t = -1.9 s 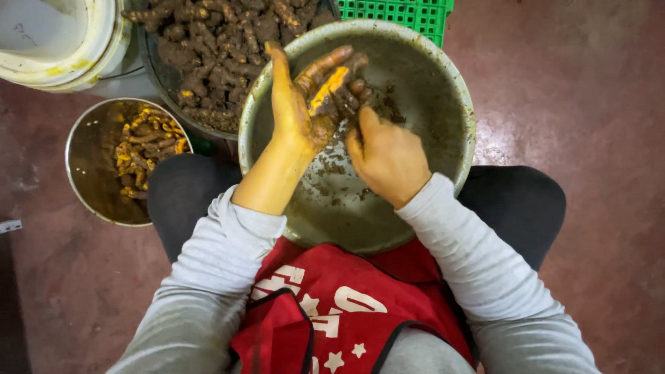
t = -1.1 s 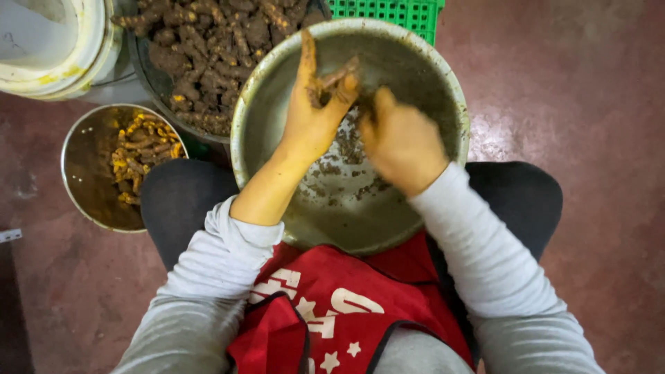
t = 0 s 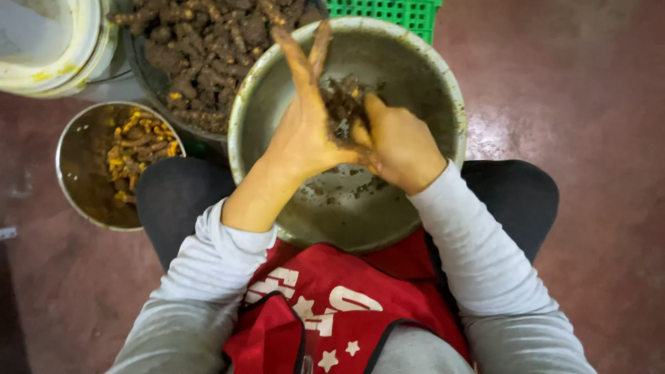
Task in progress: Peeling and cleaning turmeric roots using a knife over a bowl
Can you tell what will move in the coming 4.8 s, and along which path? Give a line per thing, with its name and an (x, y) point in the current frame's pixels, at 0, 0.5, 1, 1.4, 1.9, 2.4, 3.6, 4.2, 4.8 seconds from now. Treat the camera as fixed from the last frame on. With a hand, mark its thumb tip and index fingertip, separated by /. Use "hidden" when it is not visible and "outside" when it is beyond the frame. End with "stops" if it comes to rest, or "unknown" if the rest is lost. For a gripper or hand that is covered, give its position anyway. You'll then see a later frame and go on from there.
partly peeled turmeric root: (341, 107) (348, 104) (344, 108) (350, 109) (334, 99) (323, 97) (334, 88) (342, 89) (339, 101)
small paring knife: (359, 106) (382, 73) (362, 101) (382, 99) (371, 63) (355, 77) (354, 117) (347, 126) (353, 134)
left hand: (379, 167)/(279, 39) (377, 180)/(282, 40) (381, 183)/(304, 43) (376, 190)/(298, 48) (304, 102)/(253, 34) (258, 60)/(323, 57) (350, 92)/(310, 29) (386, 153)/(324, 24) (356, 148)/(325, 29)
right hand: (358, 121)/(373, 117) (382, 101)/(396, 102) (367, 118)/(376, 115) (383, 114)/(398, 111) (374, 103)/(386, 102) (364, 106)/(378, 106) (354, 144)/(370, 135) (357, 148)/(367, 140) (360, 153)/(369, 151)

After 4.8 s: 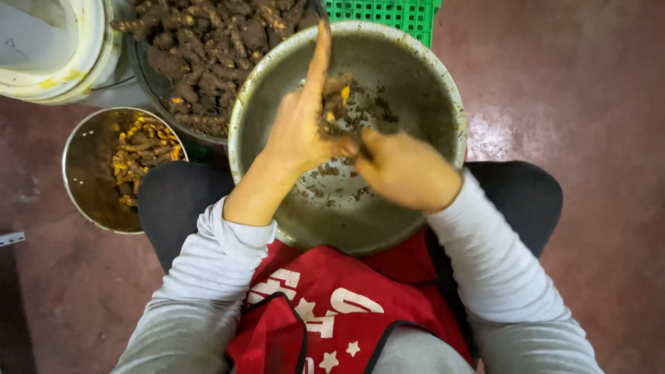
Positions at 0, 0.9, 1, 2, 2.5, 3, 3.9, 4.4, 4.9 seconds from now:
partly peeled turmeric root: (336, 104) (342, 97) (341, 98) (330, 97) (317, 92) (321, 101) (319, 105) (327, 101) (329, 95)
small paring knife: (351, 136) (368, 97) (369, 99) (360, 85) (316, 134) (357, 95) (332, 97) (327, 111) (338, 93)
left hand: (353, 150)/(321, 33) (296, 76)/(301, 35) (284, 77)/(302, 34) (275, 45)/(344, 55) (281, 48)/(333, 55) (298, 45)/(349, 61) (305, 46)/(353, 68) (309, 46)/(354, 66) (304, 48)/(348, 61)
right hand: (359, 155)/(368, 153) (351, 98)/(350, 98) (351, 100)/(350, 101) (362, 114)/(374, 110) (333, 148)/(347, 143) (338, 130)/(375, 109) (328, 122)/(354, 107) (329, 127)/(353, 118) (336, 123)/(353, 103)

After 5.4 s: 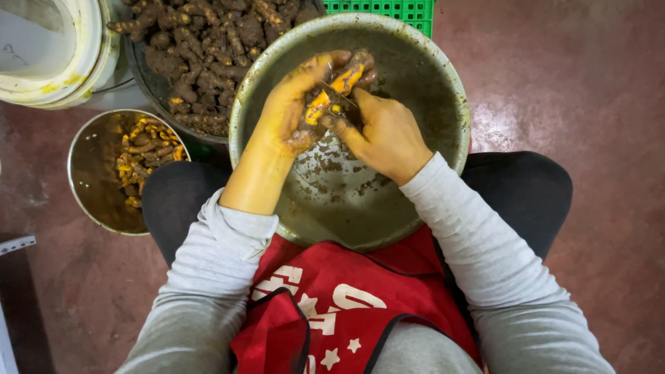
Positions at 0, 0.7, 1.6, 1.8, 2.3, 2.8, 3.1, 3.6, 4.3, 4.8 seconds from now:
small paring knife: (340, 96) (347, 98) (345, 99) (333, 98) (358, 63) (339, 109) (332, 105) (365, 75) (364, 89) (356, 86)
left hand: (325, 62)/(346, 60) (323, 65)/(338, 42) (318, 66)/(338, 50) (318, 69)/(338, 51) (328, 69)/(336, 49) (326, 67)/(334, 50) (317, 59)/(329, 47) (342, 108)/(337, 50) (334, 110)/(333, 66) (331, 120)/(299, 29)
right hand: (331, 123)/(353, 115) (331, 110)/(357, 129) (333, 113)/(357, 98) (327, 114)/(347, 103) (334, 102)/(366, 96) (331, 125)/(354, 111) (330, 126)/(358, 120) (371, 103)/(384, 109) (367, 104)/(379, 108) (360, 114)/(377, 114)

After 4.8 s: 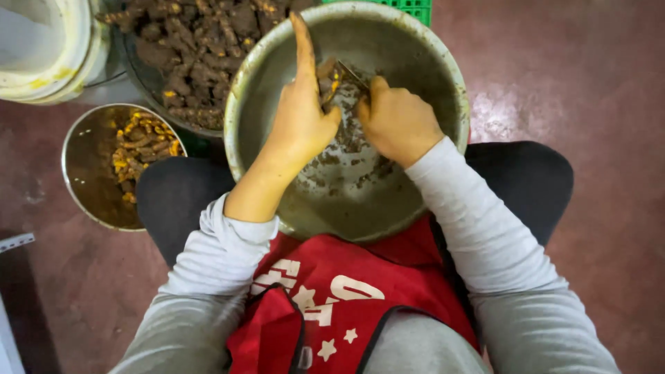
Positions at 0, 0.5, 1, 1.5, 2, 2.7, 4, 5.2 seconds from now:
partly peeled turmeric root: (330, 86) (332, 88) (332, 91) (332, 96) (335, 98) (331, 90) (316, 78) (302, 80)
small paring knife: (353, 78) (356, 93) (353, 87) (357, 78) (373, 48) (387, 44) (345, 97) (326, 117)
left hand: (328, 112)/(293, 19) (329, 113)/(297, 23) (337, 94)/(333, 71) (335, 78)/(334, 82) (334, 79)/(330, 89) (333, 75)/(336, 78) (307, 41)/(334, 74) (298, 48)/(311, 55)
right hand: (358, 106)/(374, 106) (356, 111)/(372, 106) (367, 101)/(378, 106) (368, 92)/(384, 100) (377, 70)/(390, 87) (388, 57)/(407, 76) (345, 109)/(356, 110) (327, 131)/(344, 127)

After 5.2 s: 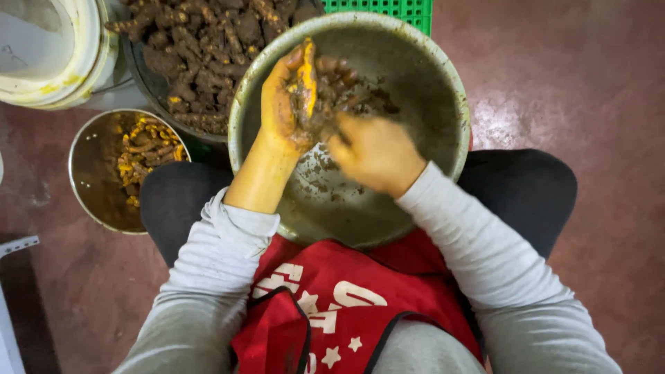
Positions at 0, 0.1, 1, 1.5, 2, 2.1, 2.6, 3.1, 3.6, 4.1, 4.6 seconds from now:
partly peeled turmeric root: (304, 85) (305, 86) (319, 90) (319, 86) (318, 89) (318, 88) (324, 88) (329, 88) (347, 85) stops
small paring knife: (328, 122) (345, 91) (348, 88) (358, 70) (340, 86) (354, 88) (345, 99) (343, 87) (361, 75) (365, 82) (365, 88)
left hand: (301, 54)/(314, 61) (302, 54)/(336, 57) (302, 54)/(350, 47) (301, 87)/(344, 50) (299, 91)/(343, 48) (300, 89)/(341, 48) (307, 89)/(337, 59) (299, 89)/(349, 55) (339, 72)/(349, 86) (332, 62)/(348, 69) (333, 64)/(348, 67)
right hand: (329, 136)/(346, 131) (346, 112)/(365, 113) (326, 117)/(342, 89) (363, 94)/(373, 101) (347, 109)/(357, 102) (357, 98)/(367, 96) (348, 118)/(357, 100) (332, 117)/(350, 101) (340, 104)/(365, 92) (352, 106)/(379, 110) (344, 111)/(367, 114)

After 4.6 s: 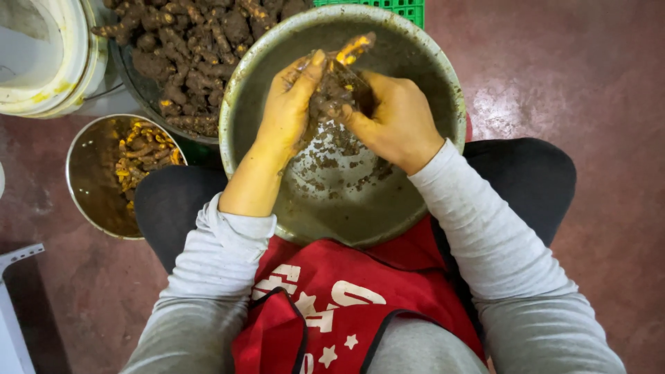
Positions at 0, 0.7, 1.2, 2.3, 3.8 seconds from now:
small paring knife: (355, 83) (349, 67) (333, 78) (338, 90) (351, 66)
left hand: (320, 60)/(337, 62) (314, 64)/(329, 63) (308, 64)/(327, 61) (298, 60)/(338, 67) (319, 61)/(330, 92)
right hand: (335, 107)/(359, 110) (326, 107)/(356, 89) (316, 117)/(344, 96) (316, 113)/(342, 109) (363, 62)/(376, 104)

